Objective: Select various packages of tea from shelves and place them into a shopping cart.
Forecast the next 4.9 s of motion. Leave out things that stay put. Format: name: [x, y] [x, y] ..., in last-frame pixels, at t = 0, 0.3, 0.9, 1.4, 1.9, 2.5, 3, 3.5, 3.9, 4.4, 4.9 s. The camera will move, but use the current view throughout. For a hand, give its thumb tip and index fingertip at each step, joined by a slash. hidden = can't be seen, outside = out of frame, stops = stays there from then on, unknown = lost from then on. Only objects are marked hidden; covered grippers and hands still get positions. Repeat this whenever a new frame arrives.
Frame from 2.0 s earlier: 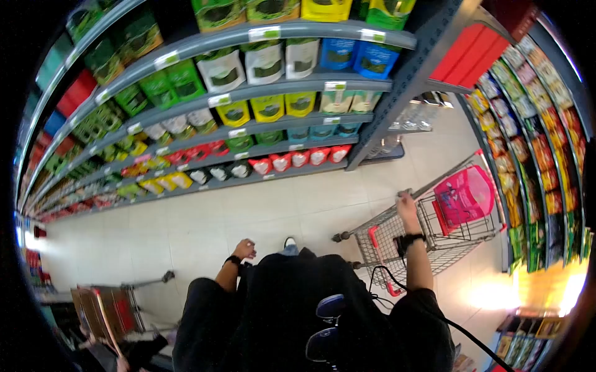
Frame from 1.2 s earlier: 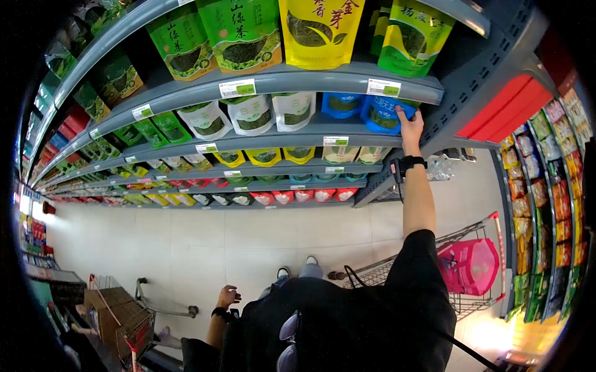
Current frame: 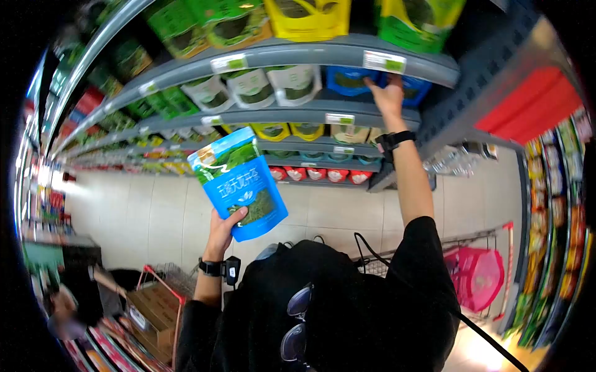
blue tea pouch: [238, 184] [230, 192] [267, 159] [355, 202] [378, 302] [388, 313] [380, 289] [390, 291] [390, 291] hidden hidden
blue tea pouch: [406, 90] [398, 89] [355, 118] [362, 218] [385, 303] [391, 311] [384, 290] [399, 287] [402, 284] [418, 303] [418, 303]
blue tea pouch: hidden hidden [408, 88] [408, 88] [408, 88] [408, 88] [410, 86] [407, 87] [390, 132] [398, 219] [420, 262]
left hand: [245, 210]/[241, 196] [239, 211]/[234, 199] [255, 176]/[258, 165] [344, 189]/[352, 199] [388, 294]/[387, 291] [362, 127]/[366, 115] [398, 87]/[390, 57] [397, 96]/[395, 94] [375, 125]/[379, 120] [398, 199]/[391, 198] [395, 213]/[399, 211]
right hand: [367, 78]/[388, 68] [355, 74]/[370, 66] [371, 110]/[370, 109] [375, 223]/[381, 221] [381, 314]/[379, 302] [392, 312]/[398, 318] [375, 307]/[383, 308] [391, 303]/[396, 300] [397, 296]/[402, 292] [391, 278]/[424, 258] [413, 278]/[424, 276]

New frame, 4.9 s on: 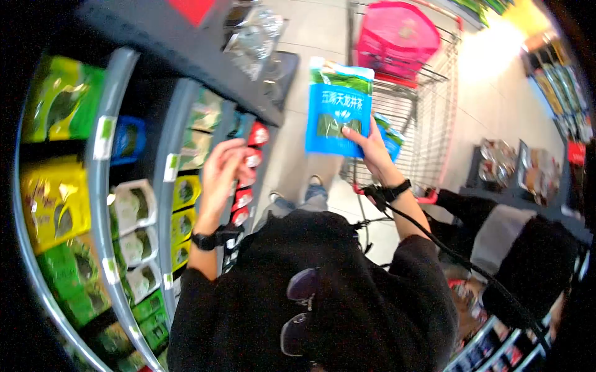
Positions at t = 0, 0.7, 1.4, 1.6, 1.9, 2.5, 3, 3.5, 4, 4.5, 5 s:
blue tea pouch: [339, 109] [371, 141] hidden hidden hidden hidden hidden hidden hidden hidden hidden
white tea pouch: [133, 205] [133, 205] [135, 212] [137, 212] [137, 214] [136, 216] [134, 226] [152, 235] [254, 214] [406, 136] [381, 147]
white tea pouch: [138, 246] [138, 246] [137, 249] [137, 248] [139, 242] [139, 245] [140, 245] [158, 263] [238, 229] [386, 141] [381, 157]
left hand: [239, 152]/[244, 141] [205, 202]/[205, 195] [141, 266]/[130, 277] [138, 264]/[127, 275] [138, 256]/[128, 262] [132, 259]/[127, 260] [126, 258]/[121, 257] [149, 277]/[149, 274] [227, 232]/[211, 219] [309, 205]/[309, 193] [236, 247]/[231, 240]
right hand: [346, 131]/[355, 111] [383, 141]/[384, 134] [128, 220]/[108, 180] [126, 223]/[111, 187] [132, 231]/[120, 210] [139, 237]/[125, 222] [132, 243]/[120, 229] [139, 248]/[133, 231] [242, 209]/[236, 202] [418, 135]/[410, 131] [388, 151]/[396, 141]

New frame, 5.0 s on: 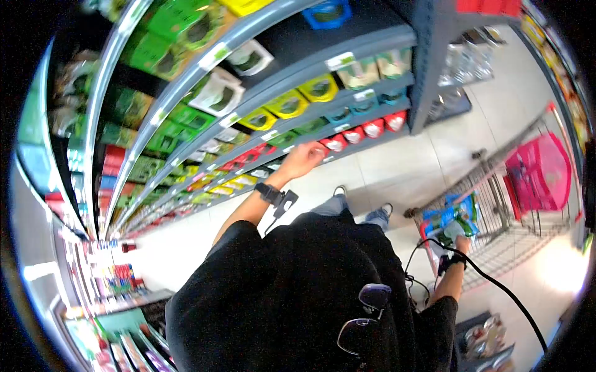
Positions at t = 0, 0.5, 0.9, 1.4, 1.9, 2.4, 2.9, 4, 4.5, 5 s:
shopping cart with red trim: [494, 205] [494, 205] [494, 205] [494, 205] [494, 205] [494, 205] [494, 205] [497, 217] [464, 199] [420, 206]
white tea pouch: [216, 93] [216, 93] [216, 96] [229, 94] [224, 154] [226, 163] [317, 156] [449, 201] stops
white tea pouch: [250, 58] [250, 58] [250, 58] [250, 58] [250, 58] [267, 63] [382, 149] [439, 234] stops
left hand: [321, 156]/[322, 149] [210, 113]/[195, 113] [209, 105]/[203, 105] [201, 101]/[206, 99] [214, 165]/[215, 150] [218, 172]/[219, 159] [306, 158]/[313, 150] [416, 222]/[420, 221] [377, 203]/[383, 200] [292, 204]/[300, 197]
right hand: [458, 235]/[469, 236] [360, 123]/[357, 111] [222, 93]/[225, 69] [205, 85]/[215, 75] [249, 54]/[257, 39] [262, 42]/[269, 33] [393, 146]/[386, 142] [422, 259]/[426, 252] [389, 230]/[392, 228] [338, 245]/[341, 240]

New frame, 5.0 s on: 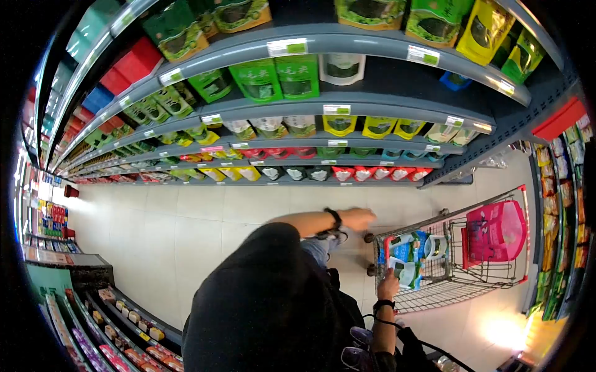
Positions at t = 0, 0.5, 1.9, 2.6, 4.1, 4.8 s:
shopping cart with red trim: [447, 251] [431, 252] [452, 249] [452, 249] [396, 250] [317, 247]
bright green tea pouch: [298, 76] [298, 76] [333, 162] [402, 275] [341, 278] [341, 278]
bright green tea pouch: [257, 81] [257, 81] [267, 155] [392, 262] [342, 249] [342, 249]
left hand: [364, 226]/[373, 221] [241, 93]/[225, 84] [244, 146]/[245, 149] [388, 255]/[391, 250] [313, 258]/[323, 255] [221, 242]/[230, 237]
right hand: [388, 274]/[389, 269] [368, 255]/[375, 257] [358, 154]/[354, 148] [416, 276]/[412, 270] [321, 293]/[328, 280] [237, 280]/[238, 271]

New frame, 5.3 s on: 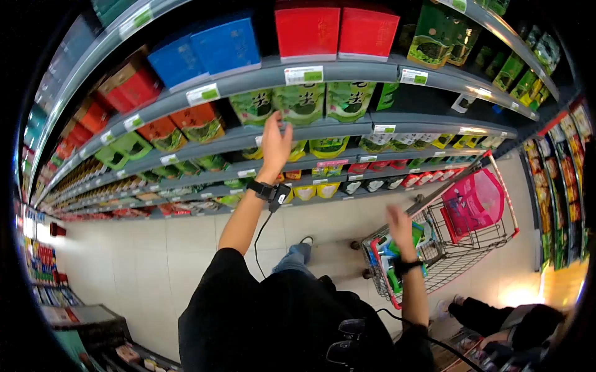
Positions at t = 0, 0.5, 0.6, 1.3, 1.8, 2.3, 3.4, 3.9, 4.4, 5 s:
shopping cart with red trim: [438, 232] [438, 232] [438, 232] [438, 232] [438, 232] [438, 232] [438, 232] [438, 232] [437, 242] [420, 236]
pale green Maojian tea pouch: [350, 100] [348, 102] [352, 100] [409, 220] [432, 272] [429, 263] [429, 263] [429, 263] hidden hidden
pale green Maojian tea pouch: [300, 103] [305, 107] [304, 104] [381, 209] [416, 262] hidden hidden hidden hidden hidden
pale green Maojian tea pouch: hidden hidden hidden [351, 90] [351, 90] [351, 90] [338, 111] [367, 191] [390, 268] [390, 268]
left hand: [290, 126]/[279, 114] [292, 101]/[284, 97] [293, 95]/[291, 92] [385, 206]/[387, 202] [401, 265]/[403, 262] [321, 194]/[322, 188] [251, 112]/[250, 111] [375, 208]/[377, 192] [380, 259]/[384, 254] [354, 263]/[357, 260]
right hand: [387, 215]/[390, 207] [360, 97]/[367, 88] [363, 92]/[369, 84] [422, 224]/[413, 216] [437, 277]/[433, 277] [415, 211]/[416, 204] [341, 88]/[346, 85] [398, 203]/[394, 200] [401, 286]/[411, 281] [369, 292]/[372, 287]

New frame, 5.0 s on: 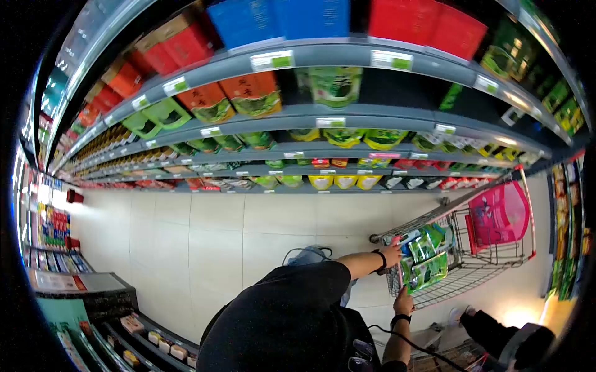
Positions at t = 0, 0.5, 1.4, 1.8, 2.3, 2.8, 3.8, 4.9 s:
shopping cart with red trim: [456, 242] [419, 245] [404, 245] stops
orange tea pouch: [253, 94] [253, 94] [253, 94] [254, 98] [235, 131] [295, 224] [330, 245] [330, 245]
orange tea pouch: [208, 103] [208, 103] [208, 103] [205, 105] [191, 132] [293, 222] hidden hidden
orange tea pouch: hidden hidden hidden hidden hidden [247, 89] [247, 89] [242, 170]
orange tea pouch: hidden hidden hidden hidden hidden [204, 98] [204, 98] [206, 148]
left hand: [394, 262]/[397, 258] [339, 258]/[344, 255] [183, 125]/[179, 116] [187, 105]/[189, 104] [172, 136]/[177, 140] [275, 207]/[275, 211] [232, 151]/[236, 146] [187, 154]/[190, 156]
right hand: [402, 292]/[405, 287] [349, 290]/[352, 287] [282, 194]/[288, 192] [268, 87]/[280, 84] [252, 123]/[253, 124] [319, 241]/[315, 236] [267, 149]/[271, 134] [266, 166]/[265, 166]

